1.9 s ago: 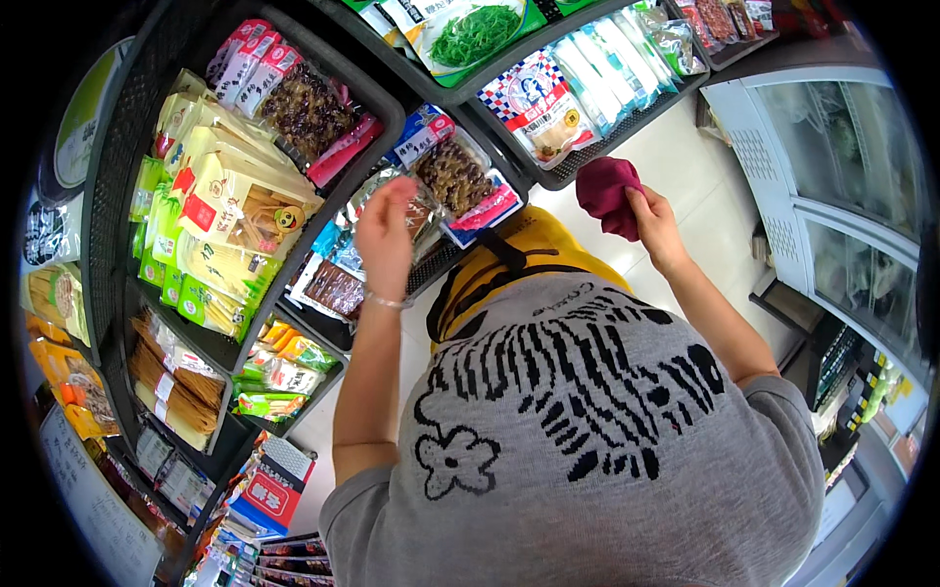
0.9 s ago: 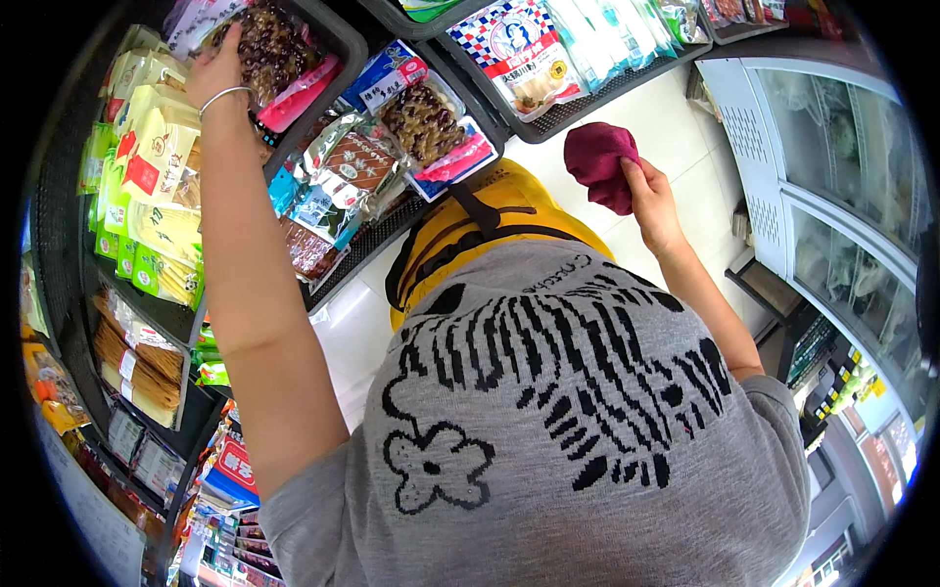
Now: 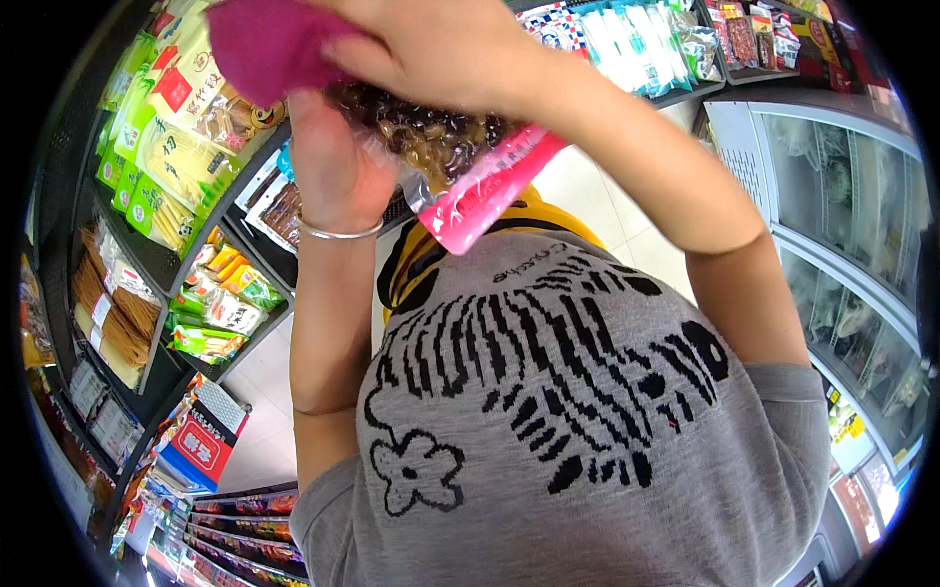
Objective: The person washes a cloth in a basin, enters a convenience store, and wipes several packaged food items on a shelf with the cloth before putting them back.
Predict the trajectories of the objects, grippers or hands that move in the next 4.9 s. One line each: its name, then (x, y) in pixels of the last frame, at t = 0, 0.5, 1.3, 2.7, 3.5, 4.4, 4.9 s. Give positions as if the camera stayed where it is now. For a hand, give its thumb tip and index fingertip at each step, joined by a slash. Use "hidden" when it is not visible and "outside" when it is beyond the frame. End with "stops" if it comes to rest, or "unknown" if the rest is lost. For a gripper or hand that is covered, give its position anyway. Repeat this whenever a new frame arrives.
magenta cloth: (272, 47) (191, 86) (207, 91) (595, 169) (596, 173) outside (267, 34)
pink-edged pack of mixed beans: (426, 135) (363, 137) (323, 163) (452, 97) stops
pink-edged pack of mixed beans: hidden hidden hidden outside outside (313, 51) outside
left hand: (292, 58)/(343, 16) (179, 88)/(238, 31) (186, 125)/(240, 52) (424, 96)/(424, 88) (293, 2)/(288, 3) (270, 120)/(284, 68) (238, 130)/(250, 77)
right hand: (338, 35)/(331, 3) (225, 63)/(214, 52) (295, 75)/(241, 35) (622, 184)/(616, 165) (623, 174)/(614, 162) outside (344, 165)/(313, 120)

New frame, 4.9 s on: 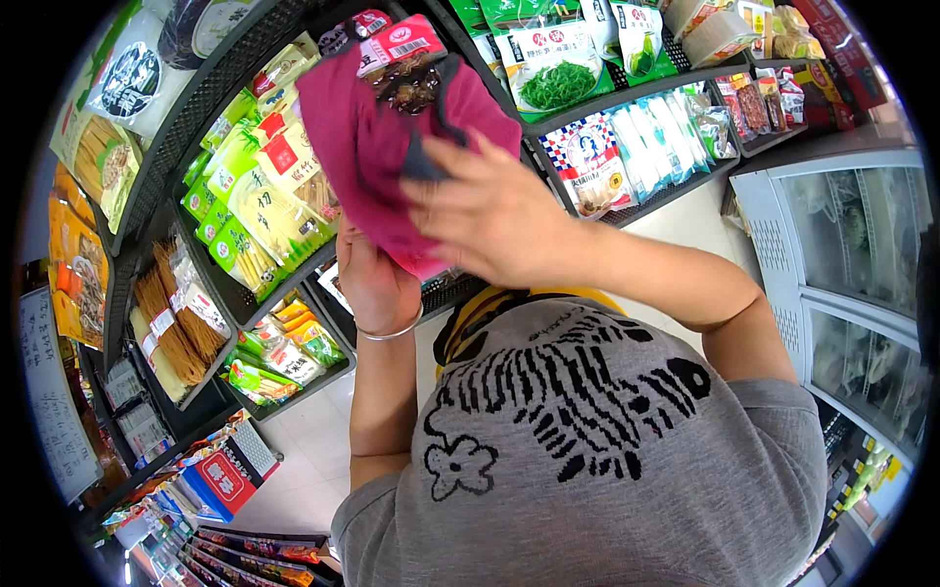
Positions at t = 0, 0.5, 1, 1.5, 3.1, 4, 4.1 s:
magenta cloth: (389, 154) (530, 143) (604, 197) (641, 258) (649, 273) (463, 140) (461, 141)
pink-edged pack of mixed beans: (408, 110) (390, 154) (425, 157) (502, 220) (506, 194) stops
pink-edged pack of mixed beans: (350, 34) (350, 34) (350, 34) (350, 34) (386, 59) (513, 276) (514, 281)
left hand: (359, 216)/(367, 177) (346, 206)/(363, 174) (380, 205)/(399, 179) (470, 232)/(482, 224) (369, 57)/(360, 76) (470, 214)/(476, 198) (474, 215)/(479, 198)
right hand: (442, 254)/(423, 222) (569, 183)/(555, 166) (644, 230)/(627, 219) (661, 268)/(653, 259) (670, 288)/(660, 278) (454, 213)/(447, 186) (448, 219)/(437, 190)

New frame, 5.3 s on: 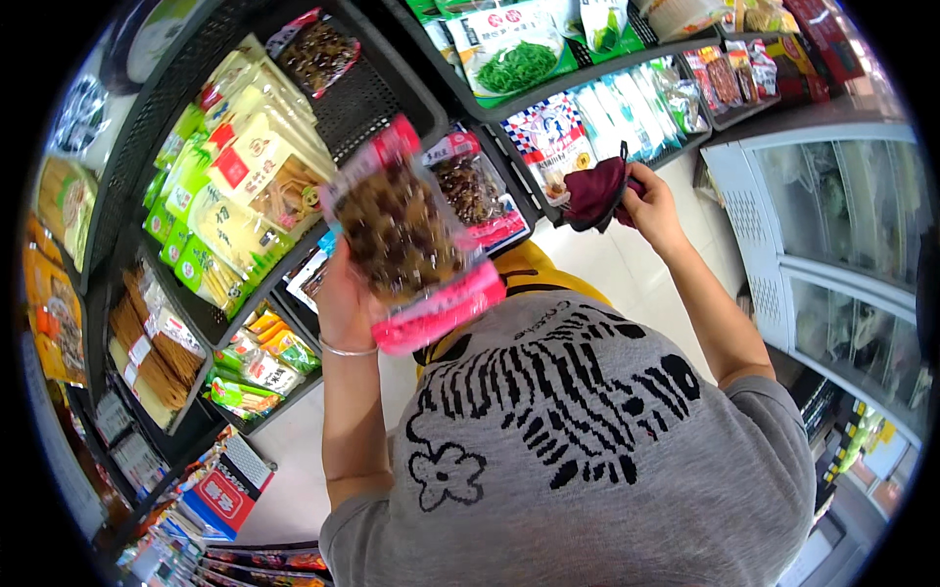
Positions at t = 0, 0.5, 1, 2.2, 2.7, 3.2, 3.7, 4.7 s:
magenta cloth: (595, 192) (621, 234) (623, 243) (533, 197) (474, 195) (396, 197) (400, 193) (562, 140)
pink-edged pack of mixed beans: (402, 235) (457, 191) (445, 187) stops
pink-edged pack of mixed beans: (317, 54) (317, 54) (317, 54) (396, 139) (414, 202) (408, 175) (376, 187) (362, 172)
left hand: (347, 236)/(379, 211) (420, 189)/(422, 196) (363, 92)/(349, 86) (368, 189)/(376, 182) (422, 247)/(420, 223) (464, 268)/(441, 227) (403, 248)/(395, 230) (321, 235)/(345, 192)
right hand: (618, 191)/(610, 179) (637, 230)/(633, 226) (640, 240)/(640, 241) (595, 139)/(532, 155) (458, 160)/(449, 137) (414, 238)/(389, 193) (423, 247)/(410, 226) (562, 138)/(558, 121)

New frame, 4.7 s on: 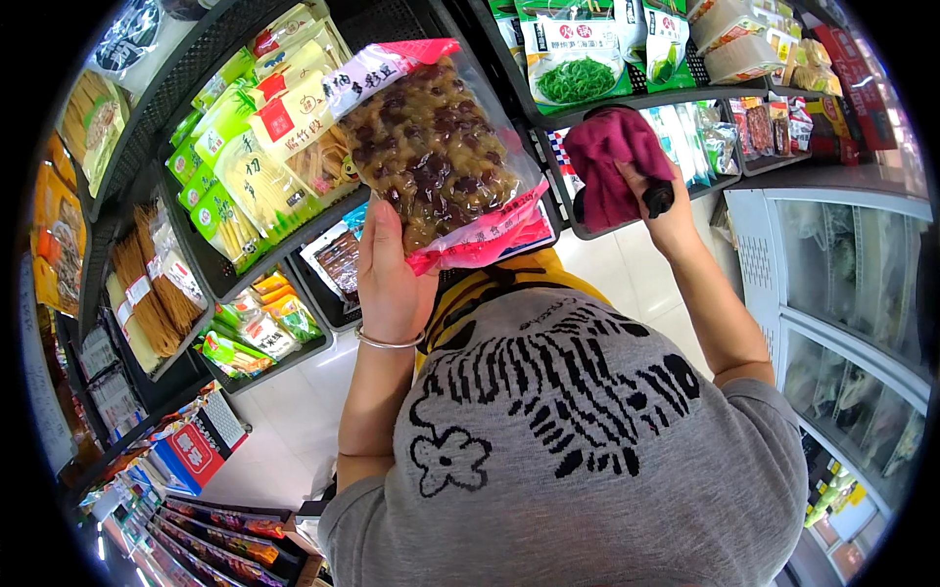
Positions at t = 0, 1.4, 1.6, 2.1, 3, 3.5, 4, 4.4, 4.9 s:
magenta cloth: (614, 161) (630, 264) (616, 265) (621, 273) (571, 248) (380, 160) (520, 157) (508, 179) (501, 128)
pink-edged pack of mixed beans: (432, 151) (494, 241) (489, 190) (508, 198) stops
cream bag of dried tofu sticks: (305, 138) (305, 138) (305, 138) (305, 138) (321, 133) (339, 132) (447, 238) (425, 158) (409, 110)
left hand: (372, 205)/(400, 167) (455, 243)/(475, 238) (466, 203)/(483, 199) (443, 200)/(435, 205) (309, 159)/(292, 153) (356, 212)/(362, 179) (428, 273)/(412, 222) (410, 227)/(420, 197) (384, 173)/(427, 141)
right hand: (616, 159)/(613, 142) (636, 255)/(628, 236) (640, 263)/(635, 245) (641, 271)/(634, 252) (608, 209)/(590, 191) (376, 273)/(353, 234) (474, 124)/(481, 125) (484, 271)/(474, 224) (455, 234)/(438, 200)

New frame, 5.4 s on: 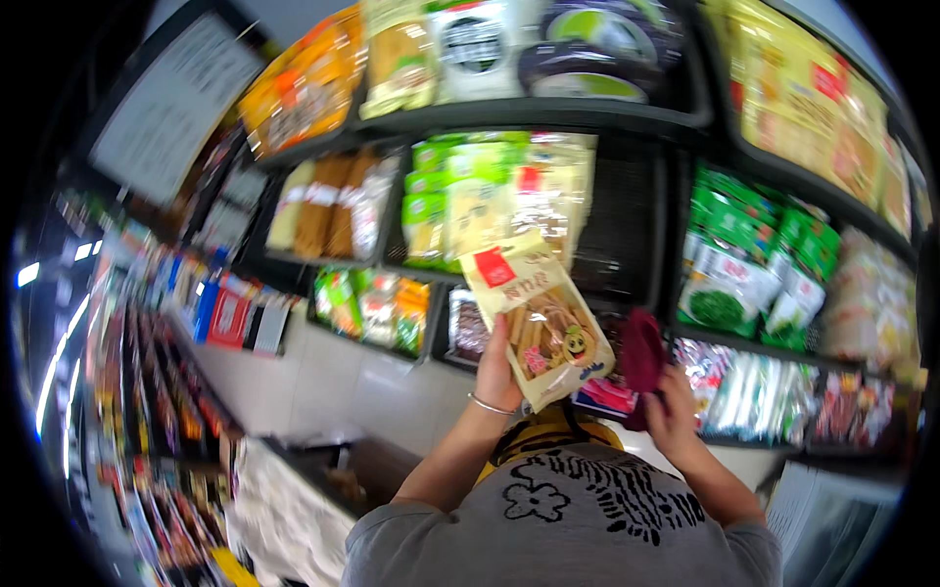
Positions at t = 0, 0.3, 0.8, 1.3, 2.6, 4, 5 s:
magenta cloth: (642, 360) (619, 388) (544, 386) (552, 382) (549, 390) (560, 398) (624, 447)
cream bag of dried tofu sticks: (538, 320) (462, 347) (401, 367) (381, 377) (402, 375) (455, 391) (499, 355)
left hand: (498, 314)/(530, 301) (427, 349)/(458, 330) (372, 372)/(399, 350) (352, 383)/(369, 362) (370, 375)/(390, 357) (442, 385)/(456, 374) (492, 329)/(493, 317)
right hand: (647, 398)/(651, 381) (634, 398)/(629, 379) (566, 392)/(561, 372) (574, 391)/(573, 370) (572, 397)/(572, 372) (583, 409)/(583, 386) (640, 462)/(651, 441)

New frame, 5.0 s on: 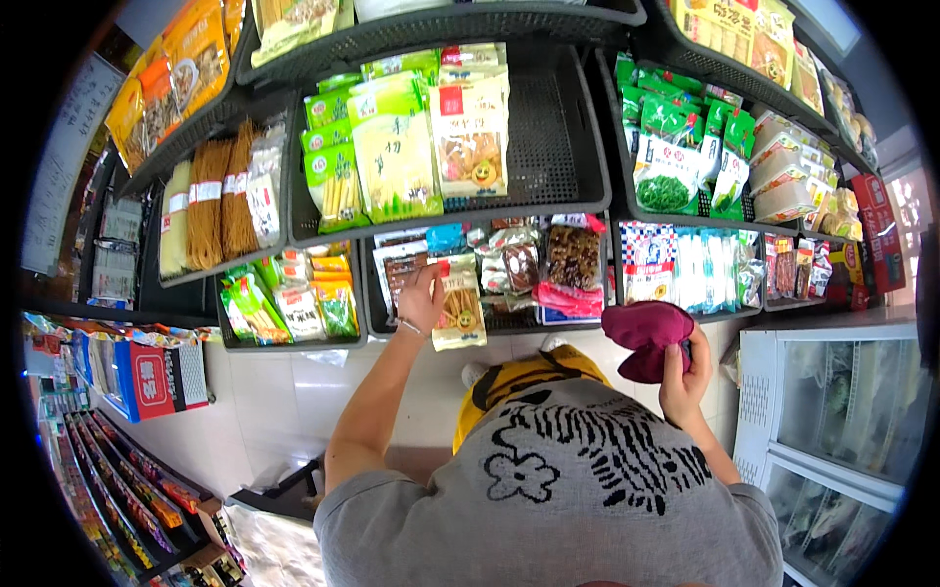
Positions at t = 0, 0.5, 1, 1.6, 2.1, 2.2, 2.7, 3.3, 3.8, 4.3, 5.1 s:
magenta cloth: (648, 338) (673, 342) (674, 334) (656, 327) (525, 287) (503, 274) (526, 239) (426, 335) (540, 319) (583, 351) (620, 351)
cream bag of dried tofu sticks: (470, 139) (469, 139) (481, 148) (485, 134) (494, 267) (499, 285) (434, 326) (383, 325) (371, 376) (399, 314) (403, 311)
left hand: (437, 277)/(434, 263) (452, 146)/(424, 140) (462, 163)/(443, 156) (463, 149)/(461, 145) (502, 314)/(476, 273) (506, 326)/(483, 288) (429, 357)/(402, 314) (357, 349)/(381, 313) (353, 382)/(359, 371) (385, 310)/(373, 299) (432, 174)/(422, 148)
right hand: (670, 345)/(672, 322) (695, 348)/(697, 329) (692, 335)/(693, 317) (674, 324)/(672, 306) (544, 348)/(534, 313) (504, 343)/(490, 308) (512, 225)/(518, 218) (435, 381)/(413, 369) (562, 339)/(542, 324) (600, 368)/(589, 347) (633, 371)/(628, 350)

